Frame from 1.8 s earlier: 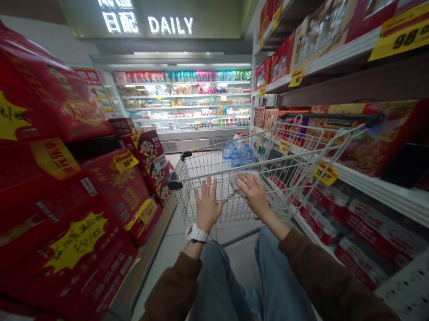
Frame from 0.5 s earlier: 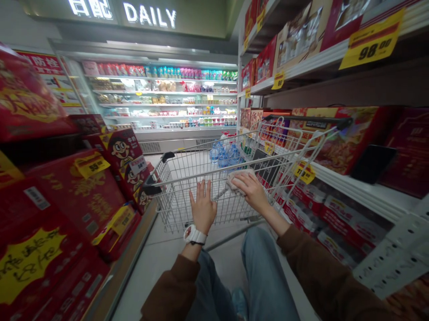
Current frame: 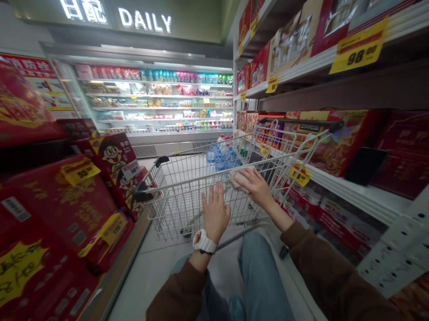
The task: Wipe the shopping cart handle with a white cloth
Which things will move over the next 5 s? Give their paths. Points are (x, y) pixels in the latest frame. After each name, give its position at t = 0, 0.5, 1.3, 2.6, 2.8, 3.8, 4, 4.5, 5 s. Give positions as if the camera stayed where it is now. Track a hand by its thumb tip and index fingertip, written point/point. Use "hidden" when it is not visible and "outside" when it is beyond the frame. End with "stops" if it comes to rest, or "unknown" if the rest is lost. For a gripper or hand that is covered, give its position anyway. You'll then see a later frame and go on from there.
white cloth: (241, 177) (249, 175) (259, 172) (276, 167) (277, 168) (298, 148) (291, 151) (283, 154) (280, 154)
left hand: (224, 205)/(223, 185) (233, 198)/(230, 179) (242, 198)/(238, 179) (251, 191)/(249, 172) (251, 190)/(249, 172) (251, 190)/(249, 172) (251, 191)/(249, 173) (251, 192)/(249, 174) (227, 194)/(231, 174)
right hand: (250, 187)/(233, 180) (257, 184)/(242, 177) (266, 183)/(251, 174) (287, 177)/(269, 167) (289, 178)/(272, 168) (303, 158)/(292, 145) (296, 162)/(285, 147) (292, 159)/(277, 150) (288, 159)/(276, 152)

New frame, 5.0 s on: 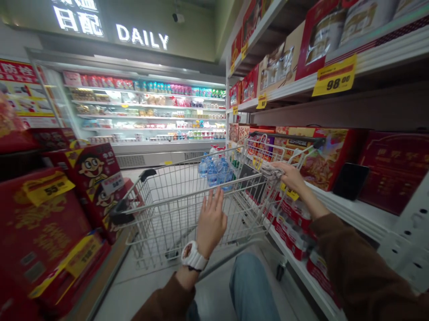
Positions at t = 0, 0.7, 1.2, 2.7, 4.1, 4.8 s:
white cloth: (272, 169) (256, 170) (195, 191) (135, 211) (258, 170) (255, 161)
left hand: (219, 213)/(223, 191) (161, 212)/(162, 200) (166, 213)/(164, 200) (122, 233)/(125, 209) (216, 196)/(215, 182) (177, 201)/(176, 191)
right hand: (281, 175)/(268, 167) (264, 176)/(254, 168) (200, 200)/(187, 188) (136, 223)/(128, 206) (266, 179)/(253, 168) (259, 169)/(250, 158)

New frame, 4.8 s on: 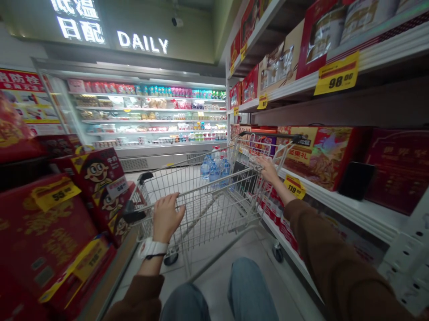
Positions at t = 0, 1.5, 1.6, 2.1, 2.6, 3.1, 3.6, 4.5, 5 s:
wire shopping cart: (206, 192) (193, 198) (191, 199) (199, 197) (205, 193) (209, 191) (209, 192) (215, 194) (216, 193)
white cloth: (258, 162) (206, 205) (209, 203) (234, 198) (243, 198) (228, 199) (214, 203) (197, 210) (220, 204)
left hand: (181, 204)/(179, 194) (197, 220)/(193, 203) (203, 219)/(197, 202) (213, 218)/(206, 198) (196, 211)/(192, 198) (198, 216)/(201, 202) (183, 220)/(186, 204) (185, 226)/(188, 207) (208, 220)/(209, 202)
right hand: (262, 170)/(253, 159) (219, 215)/(201, 204) (223, 209)/(208, 199) (240, 201)/(226, 195) (253, 210)/(241, 194) (233, 212)/(221, 195) (217, 216)/(205, 197) (207, 224)/(190, 204) (228, 218)/(212, 200)

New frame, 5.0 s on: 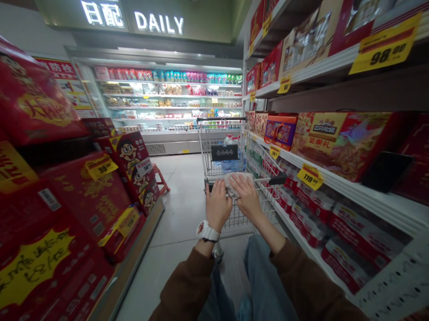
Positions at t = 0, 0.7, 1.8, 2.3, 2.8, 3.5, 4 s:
white cloth: (237, 184) (279, 176) (232, 201) (232, 202) (237, 197) (239, 198) (245, 196)
left hand: (226, 196)/(226, 181) (222, 197)/(223, 180) (216, 204)/(218, 184) (219, 203)/(218, 185) unknown
right hand: (243, 197)/(229, 180) (285, 187)/(276, 170) (234, 210)/(223, 197) (238, 210)/(224, 198) (243, 209)/(229, 196) (249, 207)/(234, 195) (253, 207)/(237, 195)

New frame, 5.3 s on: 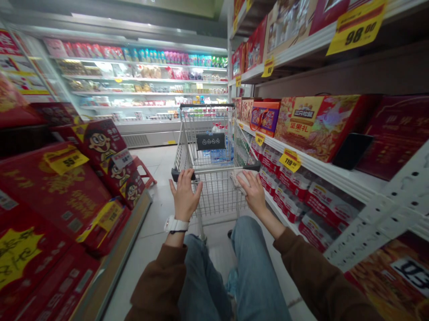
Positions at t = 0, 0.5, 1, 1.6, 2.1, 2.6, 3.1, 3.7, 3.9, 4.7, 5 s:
white cloth: (242, 179) (246, 185) (248, 184) (245, 190) (243, 190) (241, 190) (238, 190) (237, 184) (236, 190) (233, 189) (233, 185)
left hand: (200, 182)/(194, 170) (218, 202)/(216, 185) (221, 206)/(220, 191) (222, 205)/(221, 191) (223, 206)/(222, 190) (222, 208)/(222, 190) (222, 209)/(222, 190) (222, 209)/(222, 190) (222, 208)/(222, 190) (199, 209)/(200, 193) (199, 209)/(201, 192)
right hand: (250, 190)/(236, 178) (255, 195)/(240, 185) (256, 195)/(243, 185) (254, 198)/(241, 188) (253, 199)/(239, 188) (250, 199)/(237, 186) (245, 201)/(232, 187) (244, 196)/(231, 184) (244, 199)/(230, 188) (238, 198)/(225, 187) (238, 198)/(224, 184)

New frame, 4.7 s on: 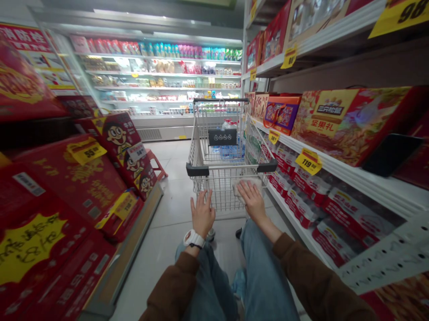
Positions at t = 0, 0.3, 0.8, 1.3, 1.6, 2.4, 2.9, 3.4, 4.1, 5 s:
white cloth: (245, 189) (246, 185) (243, 183) (239, 183) (242, 190) (233, 192) (231, 193) (226, 192) (223, 192) (235, 194)
left hand: (209, 208)/(211, 191) (209, 208)/(211, 190) (217, 207)/(217, 188) (221, 208)/(221, 189) (223, 209)/(223, 190) (210, 210)/(212, 191) stops
right hand: (250, 200)/(237, 187) (251, 199)/(237, 183) (250, 196)/(236, 181) (247, 195)/(232, 182) (248, 200)/(234, 187) (238, 199)/(225, 190) (235, 201)/(222, 192) (229, 200)/(217, 191) (223, 198)/(212, 189) (244, 204)/(227, 194)

